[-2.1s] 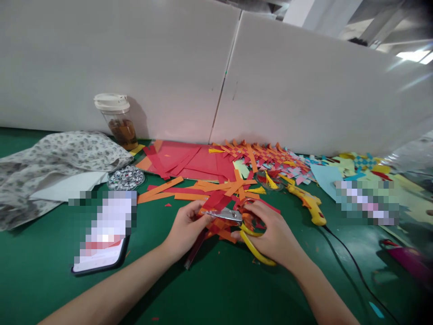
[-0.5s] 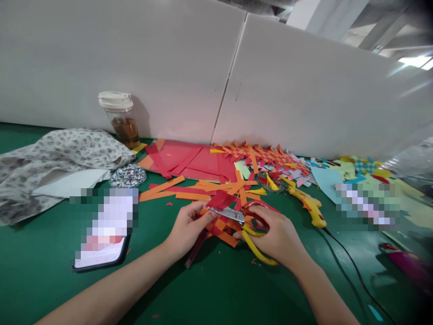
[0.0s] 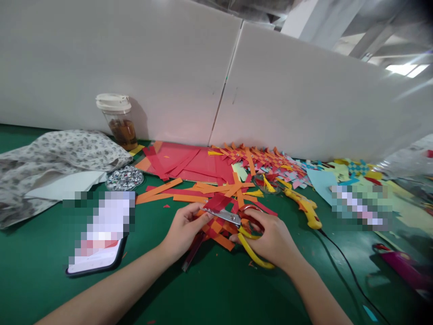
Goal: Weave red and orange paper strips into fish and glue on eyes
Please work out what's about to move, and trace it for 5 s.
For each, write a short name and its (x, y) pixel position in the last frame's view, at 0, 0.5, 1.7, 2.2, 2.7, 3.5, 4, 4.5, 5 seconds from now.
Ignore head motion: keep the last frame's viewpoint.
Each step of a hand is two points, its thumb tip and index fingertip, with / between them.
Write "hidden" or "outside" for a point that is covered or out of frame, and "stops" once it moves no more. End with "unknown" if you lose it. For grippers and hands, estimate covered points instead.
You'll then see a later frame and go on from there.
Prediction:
scissors with yellow and red handles: (241, 223) (241, 223) (265, 203) (264, 208) (286, 198) (242, 222) stops
red and orange woven paper piece: (216, 223) (217, 224) (217, 217) (223, 234) (220, 219) (215, 222) (216, 224) stops
left hand: (215, 213)/(216, 213) (216, 214)/(216, 215) (214, 209)/(217, 212) (224, 226)/(221, 238) (214, 210)/(218, 214) (215, 216)/(216, 213) (215, 220)/(218, 214) stops
right hand: (240, 233)/(239, 217) (241, 232)/(241, 218) (252, 209)/(258, 207) (236, 218)/(248, 212) (265, 200)/(273, 196) (241, 230)/(245, 213) (242, 232)/(245, 214) (242, 234)/(244, 216) (242, 235)/(245, 218)

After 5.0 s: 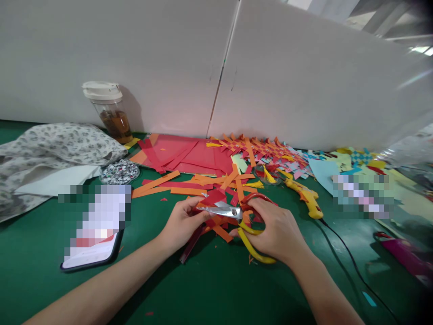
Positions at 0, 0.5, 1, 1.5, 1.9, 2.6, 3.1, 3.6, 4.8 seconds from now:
scissors with yellow and red handles: (242, 216) (243, 216) (242, 216) (243, 216) (243, 215) (244, 211) (259, 201) (247, 212) (240, 208)
red and orange woven paper piece: (215, 218) (215, 218) (215, 218) (215, 218) (215, 217) (215, 213) (215, 207) (219, 223) (212, 205)
left hand: (214, 212)/(216, 208) (216, 212)/(217, 209) (216, 212)/(216, 210) (216, 211)/(217, 208) (216, 212)/(218, 208) (214, 204)/(217, 205) (212, 199)/(214, 199) (223, 216)/(223, 221) (207, 198)/(207, 193)
right hand: (242, 226)/(245, 210) (242, 226)/(245, 212) (242, 226)/(246, 214) (242, 226)/(246, 214) (242, 225)/(246, 212) (243, 217)/(250, 204) (246, 210)/(259, 200) (227, 220)/(240, 216) (238, 215)/(245, 203)

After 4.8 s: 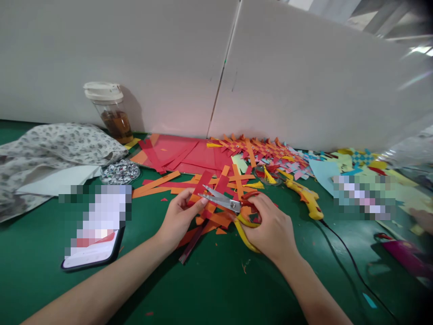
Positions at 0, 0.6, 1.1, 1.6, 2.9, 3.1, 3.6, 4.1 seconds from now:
red and orange woven paper piece: (212, 206) (215, 210) (214, 212) (215, 213) stops
left hand: (207, 199)/(208, 194) (210, 201)/(209, 197) (213, 206)/(210, 202) (213, 207)/(211, 203) (214, 208)/(211, 205) stops

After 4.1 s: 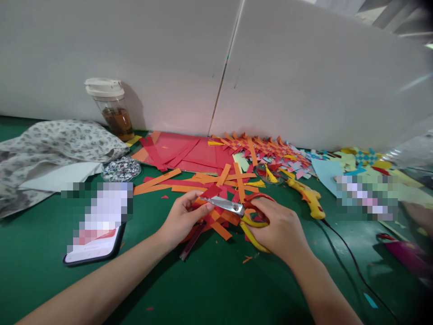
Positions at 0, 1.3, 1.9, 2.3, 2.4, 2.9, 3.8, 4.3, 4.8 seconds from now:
scissors with yellow and red handles: (244, 211) (252, 202) (243, 209) stops
red and orange woven paper piece: (216, 213) (213, 204) (214, 208) stops
left hand: (215, 205)/(210, 205) (209, 194)/(208, 194) (213, 201)/(212, 198) stops
right hand: (245, 217)/(246, 205) (245, 210)/(254, 200) (241, 216)/(246, 204) stops

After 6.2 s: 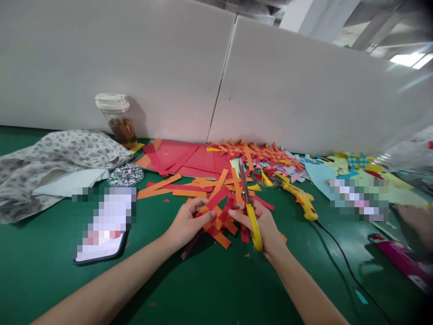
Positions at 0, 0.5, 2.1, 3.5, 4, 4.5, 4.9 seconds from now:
scissors with yellow and red handles: (248, 203) (262, 198) (256, 209) (260, 202) (238, 211) (231, 214) (231, 214)
red and orange woven paper piece: (219, 218) (221, 222) (216, 215) (211, 205) (207, 203) (207, 207) (208, 211)
left hand: (218, 212)/(217, 210) (223, 223)/(219, 217) (203, 199)/(208, 183) (202, 192)/(203, 191) (197, 190)/(194, 190) (197, 191)/(194, 189) (207, 199)/(205, 198)
right hand: (229, 215)/(241, 209) (240, 208)/(253, 203) (230, 218)/(242, 212) (240, 206)/(253, 205) (228, 219)/(241, 213) (225, 221)/(236, 216) (225, 222)/(234, 212)

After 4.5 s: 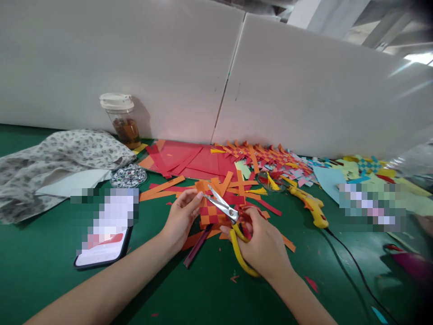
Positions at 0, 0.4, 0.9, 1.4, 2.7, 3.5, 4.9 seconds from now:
scissors with yellow and red handles: (237, 220) (237, 220) (236, 222) (235, 222) (238, 218) (233, 221) (248, 213)
red and orange woven paper piece: (212, 212) (213, 217) (214, 218) (215, 218) (215, 218) (213, 223) hidden
left hand: (202, 195)/(199, 193) (212, 204)/(210, 202) stops
right hand: (230, 228)/(242, 222) (230, 228)/(240, 218) (227, 231)/(242, 229) (226, 229)/(244, 232) (231, 225)/(240, 216) (225, 225)/(235, 215) (237, 217)/(249, 216)

